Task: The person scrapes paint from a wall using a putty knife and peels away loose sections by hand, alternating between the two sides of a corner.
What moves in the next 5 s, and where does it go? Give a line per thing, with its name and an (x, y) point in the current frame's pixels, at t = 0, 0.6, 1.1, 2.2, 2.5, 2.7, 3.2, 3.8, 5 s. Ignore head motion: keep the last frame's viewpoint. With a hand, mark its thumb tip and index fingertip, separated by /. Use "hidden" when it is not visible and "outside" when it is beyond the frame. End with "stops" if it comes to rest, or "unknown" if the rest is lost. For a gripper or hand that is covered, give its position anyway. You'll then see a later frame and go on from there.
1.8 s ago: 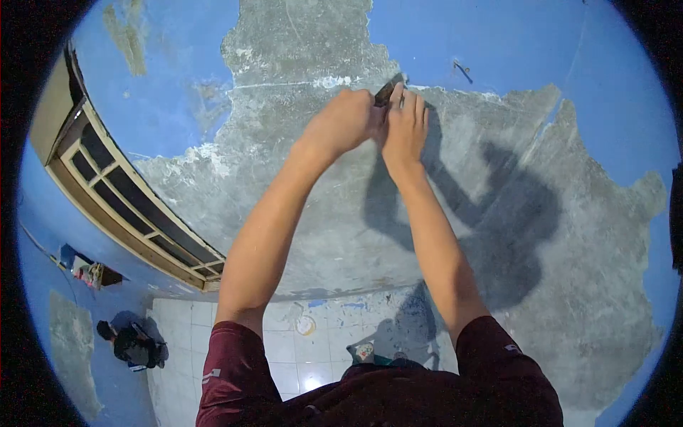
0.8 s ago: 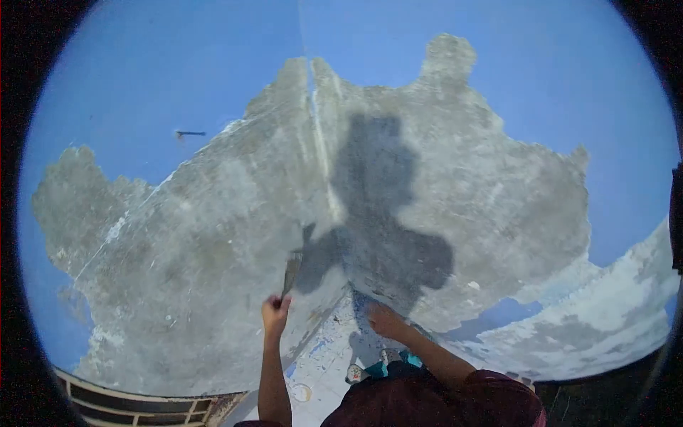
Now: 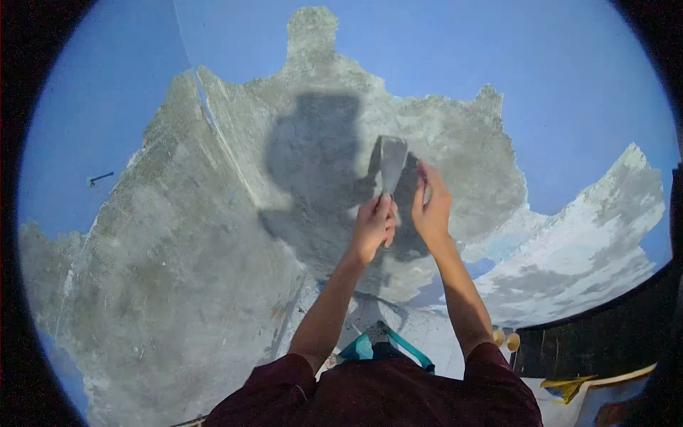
metal putty knife with black handle: (390, 179) (390, 133) (383, 128) (376, 122) (384, 103) (385, 106) (354, 115) (346, 111) (346, 103)
left hand: (389, 199)/(394, 212) (383, 155)/(389, 178) (379, 155)/(381, 176) (374, 151)/(374, 165) (378, 134)/(380, 154) (386, 134)/(393, 157) (350, 134)/(354, 155) (346, 128)/(346, 151) (348, 121)/(345, 149)
right hand: (410, 187)/(410, 167) (397, 106)/(382, 121) (395, 105)/(385, 123) (393, 94)/(380, 116) (398, 83)/(385, 104) (393, 82)/(387, 105) (373, 114)/(369, 93) (350, 125)/(353, 119) (354, 117)/(359, 111)

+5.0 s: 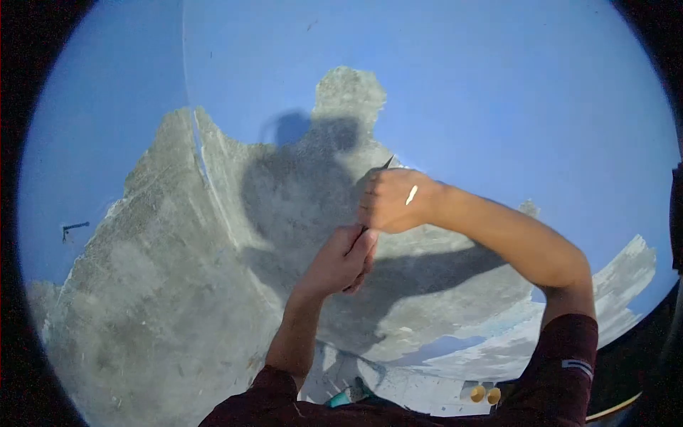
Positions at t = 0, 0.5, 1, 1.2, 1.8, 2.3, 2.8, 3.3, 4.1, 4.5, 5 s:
metal putty knife with black handle: (376, 205) (388, 209) (377, 201) (388, 205) (379, 197) (392, 202) (409, 156) (321, 326) (349, 258) (349, 198) (357, 183)
left hand: (380, 235)/(372, 267) (392, 232)/(389, 265) (377, 231)/(373, 257) (391, 234)/(389, 260) (385, 226)/(378, 254) (395, 226)/(393, 256) (412, 182)/(409, 212) (321, 340)/(314, 342) (342, 287)/(350, 305) (340, 220)/(340, 244) (344, 210)/(346, 240)
right hand: (380, 220)/(386, 212) (393, 218)/(397, 209) (383, 218)/(388, 210) (393, 216)/(398, 207) (381, 208)/(386, 201) (397, 210)/(402, 202) (415, 168)/(417, 158) (339, 334)/(325, 314) (348, 284)/(343, 264) (353, 210)/(356, 198) (349, 197)/(364, 186)

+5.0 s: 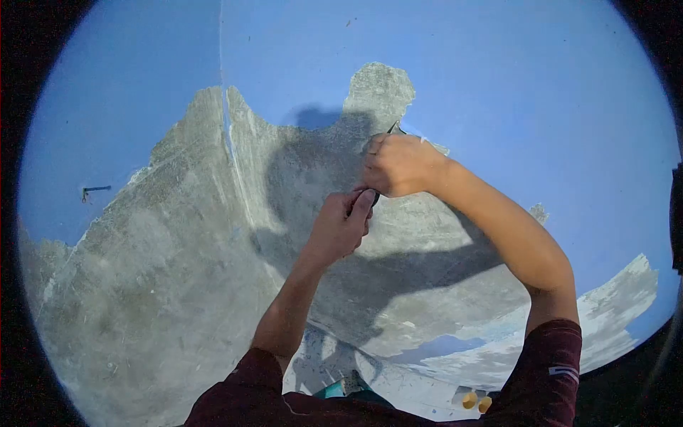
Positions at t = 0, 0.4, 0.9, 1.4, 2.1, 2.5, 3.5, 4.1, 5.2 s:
metal putty knife with black handle: (381, 171) (382, 167) (395, 141) (352, 204) (401, 178) (406, 169) (406, 182) (408, 161) (420, 171)
left hand: (367, 194)/(367, 222) (373, 190)/(369, 216) (388, 159)/(383, 187) (340, 230)/(340, 223) (392, 215)/(397, 206) (396, 206)/(403, 197) (417, 149)/(414, 171) (421, 135)/(407, 161) (424, 123)/(423, 148)
right hand: (372, 183)/(387, 174) (376, 179)/(387, 171) (398, 149)/(402, 140) (357, 257)/(362, 232) (421, 155)/(413, 185) (428, 142)/(419, 170) (393, 209)/(374, 223) (383, 187)/(356, 188) (408, 191)/(390, 212)

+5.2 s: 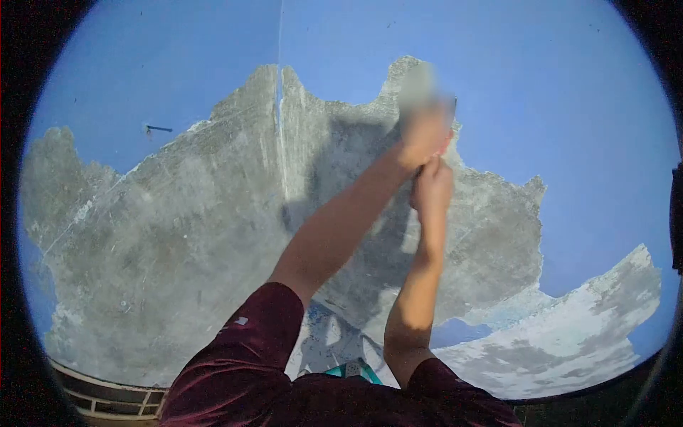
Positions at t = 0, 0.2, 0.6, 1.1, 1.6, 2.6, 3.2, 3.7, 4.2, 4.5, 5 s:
metal putty knife with black handle: (439, 137) (430, 133) (438, 131) (439, 116) (409, 171) (426, 118) (432, 105) (445, 95) (430, 93) (425, 90) (420, 88)
left hand: (442, 101)/(441, 120) (447, 101)/(443, 118) (446, 96)/(442, 115) (447, 79)/(447, 95) (382, 153)/(378, 138) (426, 115)/(433, 88) (434, 105)/(432, 88) (452, 97)/(443, 89) (434, 92)/(427, 83) (431, 85)/(424, 74) (430, 87)/(423, 73)
right hand: (428, 151)/(414, 169) (427, 147)/(409, 161) (426, 144)/(413, 160) (432, 129)/(417, 143) (407, 188)/(389, 203) (391, 134)/(395, 132) (410, 122)/(406, 129) (434, 118)/(434, 131) (415, 114)/(416, 119) (416, 112)/(418, 116) (410, 119)/(411, 116)

